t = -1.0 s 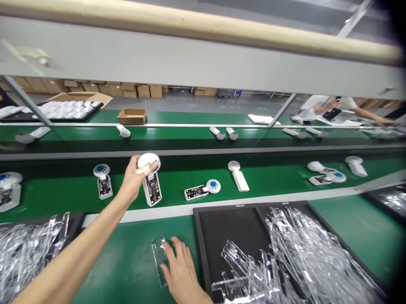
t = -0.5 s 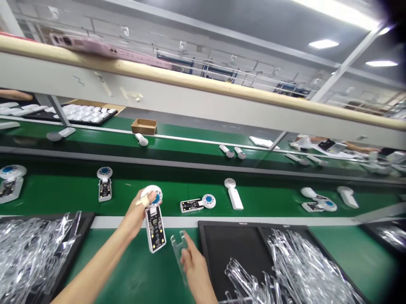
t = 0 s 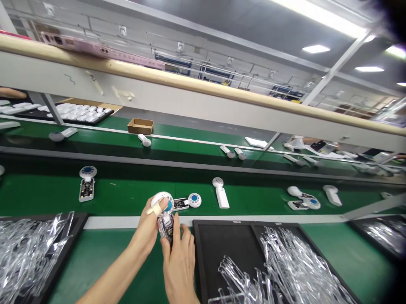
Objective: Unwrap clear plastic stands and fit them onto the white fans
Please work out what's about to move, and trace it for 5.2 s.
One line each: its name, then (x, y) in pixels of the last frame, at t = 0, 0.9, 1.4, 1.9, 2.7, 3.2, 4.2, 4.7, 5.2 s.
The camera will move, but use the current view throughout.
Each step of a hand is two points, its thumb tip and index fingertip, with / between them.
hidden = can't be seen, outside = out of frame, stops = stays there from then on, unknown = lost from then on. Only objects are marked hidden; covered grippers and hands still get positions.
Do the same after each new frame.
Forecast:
white handheld fan: (165, 216) (150, 226) (95, 187) stops
white handheld fan: (187, 202) (187, 202) (187, 202) (165, 198) (169, 222) (167, 215) (132, 190) (96, 184) (96, 184)
white handheld fan: (221, 193) (221, 193) (221, 193) (221, 193) (221, 193) (221, 193) (221, 193) (142, 187) (151, 188)
clear plastic stand: (167, 231) (164, 239) (103, 195) (103, 195) (103, 195) hidden hidden hidden hidden
clear plastic stand: hidden hidden outside (218, 255) (187, 233) (171, 228) (138, 201) (99, 189) (99, 189)
left hand: (167, 198)/(166, 196) (167, 218)/(164, 215) (154, 190)/(147, 178) (165, 179)/(159, 175) (170, 190)/(169, 184) (166, 194)/(163, 188) (138, 187)/(136, 189) (150, 178)/(142, 171) (148, 174)/(150, 169)
right hand: (166, 235)/(175, 214) (189, 229)/(179, 240) outside/(221, 301) (213, 261)/(216, 245) (181, 234)/(192, 218) (175, 236)/(184, 214) (214, 252)/(214, 246) unknown

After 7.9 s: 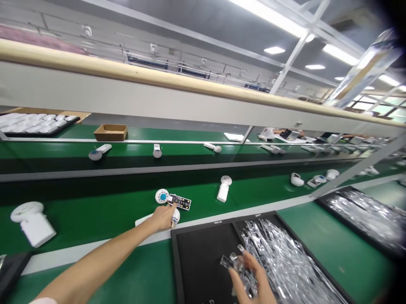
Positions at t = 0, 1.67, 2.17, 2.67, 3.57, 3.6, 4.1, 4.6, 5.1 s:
white handheld fan: (159, 220) (114, 257) (71, 206) outside outside outside hidden hidden hidden
white handheld fan: (173, 199) (173, 199) (173, 199) (127, 200) (136, 242) (137, 242) (120, 267) (99, 205) (65, 214)
white handheld fan: (224, 187) (224, 187) (224, 187) (224, 187) (224, 187) (224, 187) (224, 187) (224, 187) (142, 191)
clear plastic stand: (235, 264) (137, 264) (71, 216) outside outside outside hidden hidden hidden
clear plastic stand: hidden hidden hidden hidden (148, 255) (147, 256) (148, 268) (100, 214) (63, 222)
clear plastic stand: hidden hidden hidden hidden hidden hidden hidden (227, 269) (192, 277)
left hand: (173, 225)/(176, 209) (133, 246)/(133, 233) (92, 191)/(77, 187) (125, 188)/(115, 184) (136, 232)/(146, 229) (137, 235)/(147, 231) (145, 252)/(145, 241) (113, 191)/(103, 188) (154, 192)/(147, 182)
right hand: (237, 262)/(244, 250) (165, 237)/(149, 254) unknown

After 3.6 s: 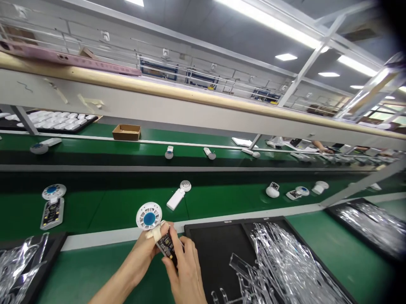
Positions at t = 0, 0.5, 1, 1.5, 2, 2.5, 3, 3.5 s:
white handheld fan: (160, 232) (149, 251) (121, 198) (93, 203) (93, 203) (93, 203) (93, 203) hidden
white handheld fan: (178, 195) (178, 195) (178, 195) (162, 191) (171, 199) (172, 219) (175, 219) (186, 244)
clear plastic stand: (169, 245) (169, 256) (121, 206) (93, 210) (93, 210) (93, 210) (93, 210) hidden
clear plastic stand: hidden hidden (239, 267) (206, 271) (199, 245) (171, 231) (178, 234) (188, 249)
left hand: (168, 223)/(171, 223) (174, 239)/(169, 231) (136, 186)/(127, 183) (169, 190)/(162, 180) (158, 186)/(157, 185) (163, 201)/(165, 191) (176, 212)/(179, 212) (188, 242)/(183, 227)
right hand: (171, 252)/(173, 227) (202, 231)/(186, 245) (239, 259)/(242, 260) (218, 274)/(217, 267) (207, 252)/(201, 234) (171, 238)/(181, 215) (183, 246)/(185, 221) (216, 234)/(197, 242)

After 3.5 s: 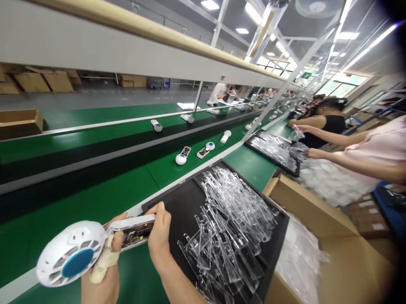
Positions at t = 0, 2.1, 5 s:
white handheld fan: (101, 245) outside hidden
white handheld fan: (183, 155) (138, 178) (48, 210)
white handheld fan: (206, 150) (206, 150) (139, 184)
left hand: (124, 231)/(122, 215) (138, 170)/(132, 164) (155, 168)/(145, 164)

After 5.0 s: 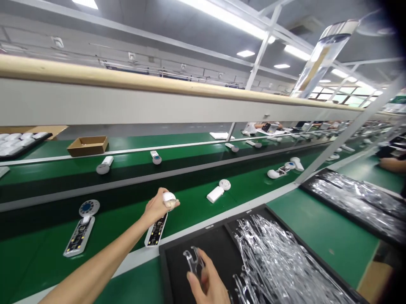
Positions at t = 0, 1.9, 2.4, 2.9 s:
white handheld fan: (160, 220) (122, 220) (96, 221) (96, 221)
white handheld fan: (219, 190) (219, 190) (185, 203) (178, 212)
clear plastic stand: hidden (121, 233) (96, 229) (96, 229)
left hand: (179, 204)/(170, 196) (135, 213)/(128, 217) (199, 204)/(192, 189) (176, 190)/(176, 186)

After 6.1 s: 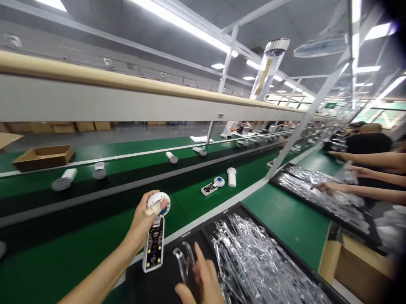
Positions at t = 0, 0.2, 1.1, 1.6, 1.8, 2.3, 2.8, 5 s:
white handheld fan: (155, 230) (127, 258) outside (31, 275) (12, 275) (58, 240) outside outside
white handheld fan: (213, 186) (213, 186) (213, 186) (213, 186) (213, 186) (213, 186) (213, 186) (128, 229)
clear plastic stand: (185, 262) (119, 292) outside (47, 283) (34, 275) (68, 240) outside outside
left hand: (166, 198)/(160, 192) (140, 217)/(141, 214) (89, 294)/(104, 272) (72, 254)/(86, 249) (59, 260)/(74, 251) (44, 256)/(77, 260) (40, 286)/(36, 264) (141, 212)/(131, 200)
right hand: (175, 278)/(188, 243) (137, 281)/(156, 242) (146, 265)/(129, 295) (116, 241)/(109, 262) (109, 242)/(103, 261) (103, 218)/(110, 224) (42, 266)/outside (150, 293)/(161, 260)

